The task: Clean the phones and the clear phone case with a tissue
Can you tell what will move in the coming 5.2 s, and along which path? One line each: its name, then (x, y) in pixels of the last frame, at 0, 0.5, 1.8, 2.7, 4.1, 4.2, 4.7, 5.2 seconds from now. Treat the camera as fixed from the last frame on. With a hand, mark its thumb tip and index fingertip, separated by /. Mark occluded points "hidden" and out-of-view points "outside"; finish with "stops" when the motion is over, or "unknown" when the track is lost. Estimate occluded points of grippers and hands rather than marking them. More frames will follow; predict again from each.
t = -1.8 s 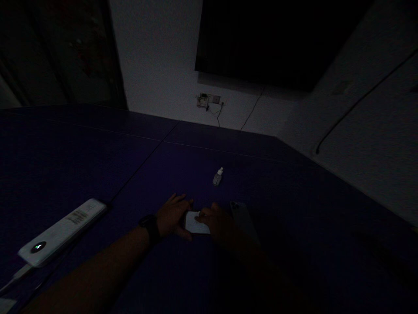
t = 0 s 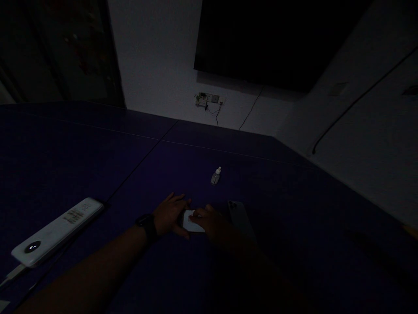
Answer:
white tissue: (193, 214) (199, 232) (193, 222) (188, 211) (195, 232) (195, 232) (198, 232) (202, 233)
right hand: (198, 226)/(188, 225) (208, 234)/(194, 235) (197, 230)/(185, 227) (192, 223)/(183, 219) (203, 233)/(190, 233) (204, 232)/(191, 233) (209, 232)/(195, 236) (213, 234)/(199, 238)

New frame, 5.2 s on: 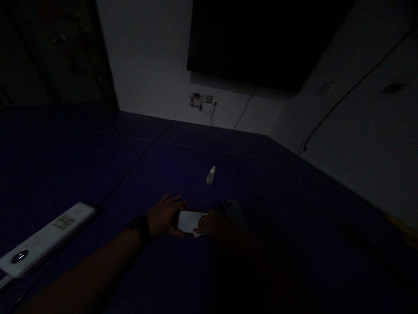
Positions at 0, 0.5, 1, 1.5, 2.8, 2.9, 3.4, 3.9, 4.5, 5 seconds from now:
clear phone case: (197, 222) (197, 223) (197, 223) (197, 223) (199, 222) (198, 221) (192, 242) stops
white tissue: (197, 233) (200, 233) (203, 234) (205, 233) hidden hidden (189, 214) (201, 215) hidden hidden
left hand: (186, 242)/(186, 214) (186, 241)/(186, 214) (185, 242)/(185, 214) (185, 241)/(185, 215) (186, 241)/(186, 213) (187, 242)/(187, 208) (179, 272)/(186, 222) (187, 280)/(198, 211) (187, 274)/(199, 212) (186, 276)/(197, 212)
right hand: (208, 233)/(195, 238) (210, 232)/(197, 236) (214, 235)/(199, 236) (215, 232)/(201, 233) (218, 222)/(210, 222) (218, 219)/(209, 217) (199, 219)/(187, 225) (215, 223)/(201, 221) (207, 248)/(201, 250) (208, 228)/(203, 232)

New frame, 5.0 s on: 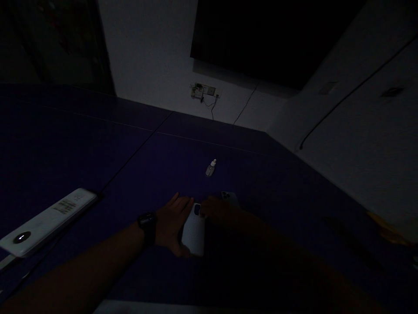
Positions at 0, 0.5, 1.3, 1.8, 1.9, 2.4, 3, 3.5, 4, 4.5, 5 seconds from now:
white tissue: hidden hidden (205, 213) (195, 210) (195, 209) (192, 231) (188, 245) (195, 211) (191, 232) (190, 234) (196, 211)
left hand: (186, 259)/(198, 202) (187, 258)/(198, 202) (186, 205)/(194, 189) (194, 199)/(199, 201) (195, 200)/(200, 202) (195, 203)/(199, 201) (195, 203)/(200, 202) (197, 203)/(201, 203) stops
right hand: (207, 217)/(202, 221) (203, 241)/(201, 242) (207, 225)/(200, 226) (196, 216)/(190, 219) (196, 215)/(190, 218) (191, 248)/(190, 254) (190, 254)/(189, 262) (195, 216)/(192, 221) (191, 240)/(189, 247) (192, 241)/(188, 248) (195, 217)/(192, 221)

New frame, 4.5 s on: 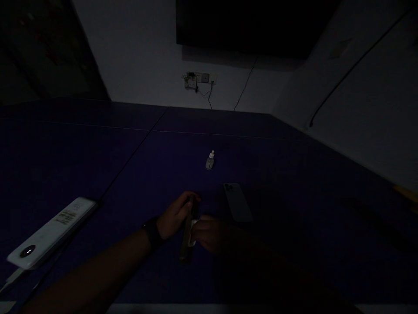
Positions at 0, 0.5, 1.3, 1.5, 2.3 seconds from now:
clear phone case: (188, 229) (189, 229) (190, 221) stops
white tissue: (193, 231) (198, 207) (196, 210) (195, 215) hidden
left hand: (193, 201)/(200, 200) (195, 202)/(201, 201) (189, 206)/(194, 188) (188, 217)/(191, 191) (193, 242)/(195, 209)
right hand: (194, 238)/(192, 246) (197, 213)/(195, 218) (190, 231)/(193, 232) (195, 226)/(193, 229) (193, 228)/(192, 232)

